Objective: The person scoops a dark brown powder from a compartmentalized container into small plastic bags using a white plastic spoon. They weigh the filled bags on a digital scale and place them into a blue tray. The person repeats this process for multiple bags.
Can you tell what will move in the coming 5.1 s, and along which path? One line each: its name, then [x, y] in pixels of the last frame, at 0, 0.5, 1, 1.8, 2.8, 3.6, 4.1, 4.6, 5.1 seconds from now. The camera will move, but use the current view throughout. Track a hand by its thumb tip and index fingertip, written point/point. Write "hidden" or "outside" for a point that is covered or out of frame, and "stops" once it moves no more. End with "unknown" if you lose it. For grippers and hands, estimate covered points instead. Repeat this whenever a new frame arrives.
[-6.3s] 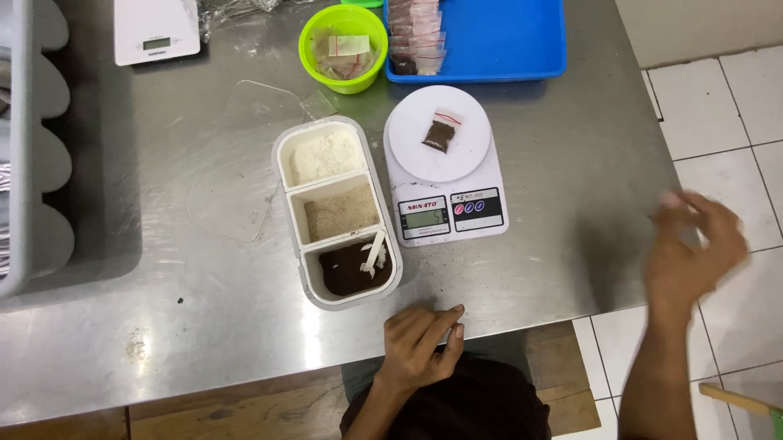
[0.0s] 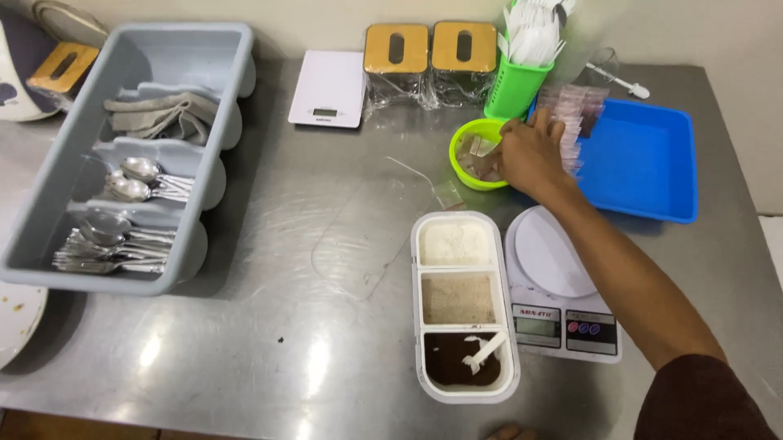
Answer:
small clear zip bag with red seal: hidden hidden [515, 218] [520, 285] [519, 306] [520, 295] [524, 295] [518, 301] [518, 307]
right hand: [501, 162]/[500, 162] [495, 163]/[496, 163] [524, 202]/[517, 191] [522, 300]/[517, 292] [517, 315]/[526, 303] [533, 295]/[526, 297] [538, 295]/[535, 297] [533, 309]/[536, 305] [532, 316]/[534, 310]

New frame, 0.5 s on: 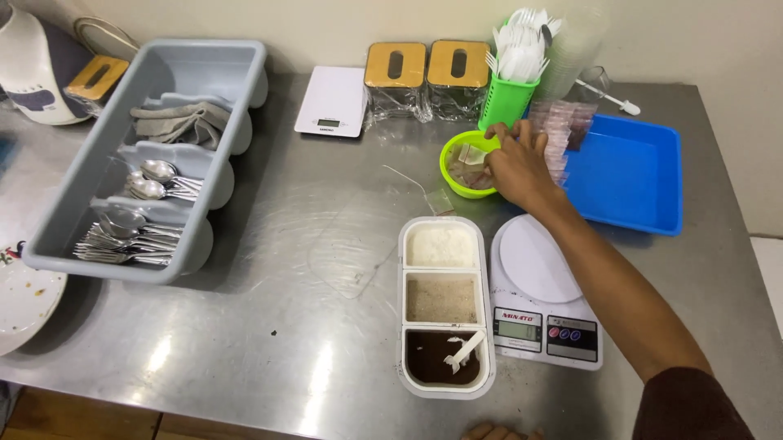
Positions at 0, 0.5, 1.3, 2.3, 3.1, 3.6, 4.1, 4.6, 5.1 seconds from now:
small clear zip bag with red seal: hidden [494, 221] [497, 285] [496, 305] [494, 292] [499, 293] [494, 299] [493, 304] [483, 308]
right hand: [485, 172]/[486, 172] [502, 205]/[497, 196] [498, 298]/[493, 291] [495, 314]/[503, 302] [507, 293]/[500, 294] [512, 293]/[509, 295] [508, 307]/[512, 304] [506, 313]/[509, 308] [497, 320]/[500, 314]

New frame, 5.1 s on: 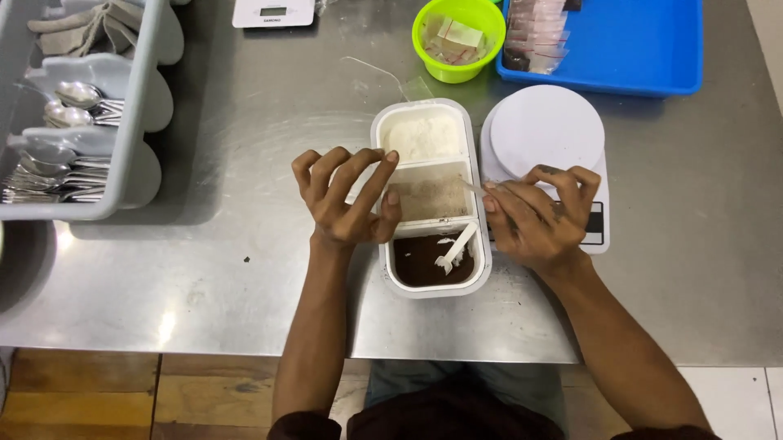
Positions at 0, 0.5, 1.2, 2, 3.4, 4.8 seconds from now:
small clear zip bag with red seal: [472, 187] [463, 198] [442, 225] [410, 169] [446, 192] [402, 168]
white three-compartment container: [429, 196] [429, 196] [429, 197] [406, 181] stops
left hand: [389, 189]/[399, 155] [429, 188]/[435, 175] [384, 143]/[365, 125] [373, 134]/[375, 123] [438, 189]/[443, 186] [427, 171]/[410, 145]
right hand: [489, 197]/[492, 192] [491, 182]/[485, 189] [467, 211]/[459, 219] [429, 156]/[422, 165] [444, 201]/[446, 199] [438, 214]/[446, 185]

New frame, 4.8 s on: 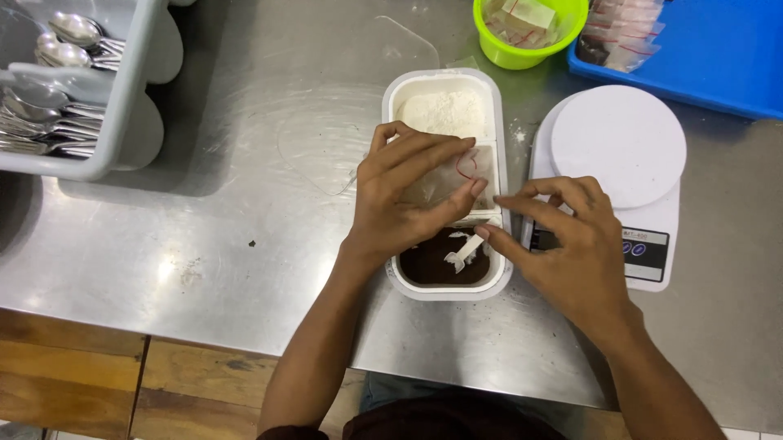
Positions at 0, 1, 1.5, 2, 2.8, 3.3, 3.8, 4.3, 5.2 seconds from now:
white plastic spoon: [467, 249] [475, 241] [444, 260] [444, 260] [448, 253] [434, 222] [444, 225] [455, 228] [480, 240]
small clear zip bag with red seal: [455, 175] [441, 164] [461, 183] [445, 177] [440, 171] [436, 163] [440, 162] [441, 164] [425, 160]
left hand: [485, 181]/[470, 147] [477, 166]/[457, 136] [482, 187]/[474, 159] [470, 184]/[460, 159] [469, 177]/[459, 146] [468, 169]/[452, 136] [473, 172]/[456, 136] [472, 171]/[459, 141] [457, 175]/[446, 140]
right hand: [482, 230]/[498, 197] [551, 239]/[528, 238] [542, 274]/[536, 207] [576, 287]/[541, 218] [473, 251]/[489, 240] [477, 240]/[459, 236] [524, 237]/[478, 222] [505, 225]/[467, 217] [515, 224]/[508, 212]

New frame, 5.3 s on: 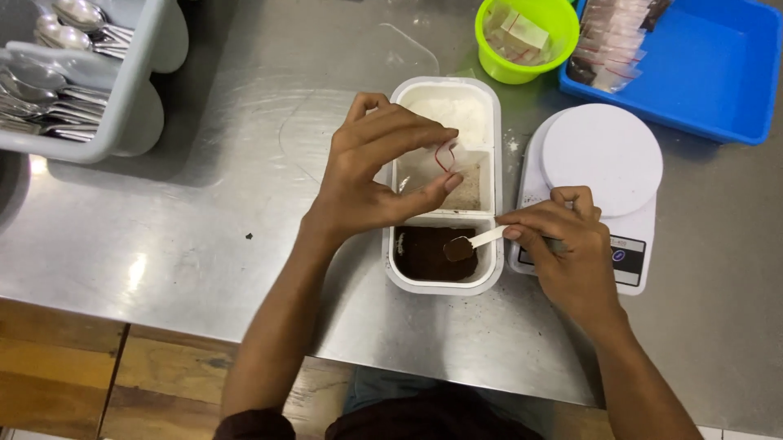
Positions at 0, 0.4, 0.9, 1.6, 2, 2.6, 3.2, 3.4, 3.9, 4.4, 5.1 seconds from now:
white plastic spoon: [477, 241] [470, 238] [490, 224] [469, 240] [469, 254] [477, 243] [472, 238] [463, 233] [430, 252] [456, 239] [481, 226]
small clear zip bag with red seal: [431, 164] [408, 187] [416, 224] [437, 244] [437, 254] [427, 242] [412, 222] [411, 223] [403, 218] [400, 221] [414, 230]
left hand: [458, 170]/[450, 138] [430, 202]/[421, 169] [439, 237]/[434, 211] [466, 247]/[456, 231] [467, 259]/[468, 237] [460, 249]/[460, 227] [436, 231]/[434, 203] [435, 232]/[432, 205] [427, 225]/[424, 200] [421, 229]/[419, 208] [433, 238]/[427, 222]
right hand: [508, 227]/[501, 217] [506, 229]/[498, 218] [521, 224]/[520, 207] [504, 244]/[508, 243] [511, 254]/[512, 264] [514, 250]/[529, 251] [507, 246]/[514, 234] [483, 237]/[486, 238] [454, 265]/[454, 248] [495, 243]/[501, 223] [526, 229]/[538, 212]

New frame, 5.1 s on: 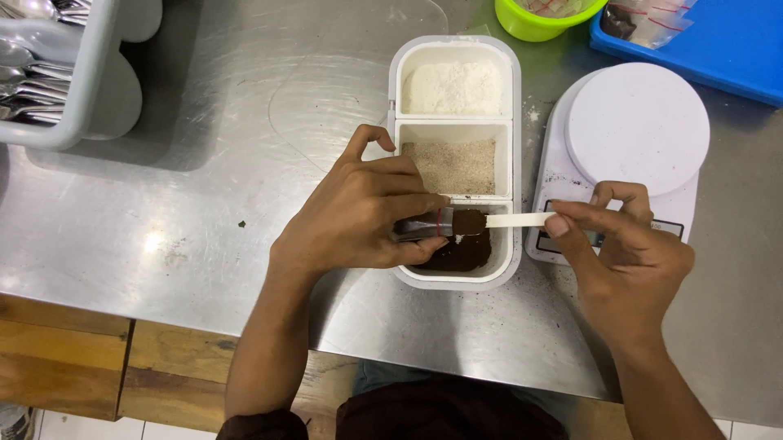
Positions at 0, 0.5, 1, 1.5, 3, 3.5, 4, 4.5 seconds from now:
white plastic spoon: [502, 221] [496, 223] [490, 227] [483, 229] [470, 238] [484, 235] [497, 239] [472, 272]
small clear zip bag with red seal: [423, 225] [424, 228] [427, 231] [428, 235] [429, 240] [423, 237] [430, 233] [444, 239]
left hand: [446, 233]/[439, 215] [446, 238]/[447, 213] [447, 243]/[452, 213] [452, 244]/[449, 216] [455, 247]/[456, 222] [448, 246]/[447, 219] [452, 250]/[455, 221] [453, 267]/[482, 220]
right hand: [552, 220]/[567, 200] [543, 226]/[559, 204] [533, 233]/[546, 210] [522, 239]/[534, 213] [516, 244]/[525, 242] [536, 237]/[551, 235] [553, 230]/[553, 228] [506, 255]/[515, 230]

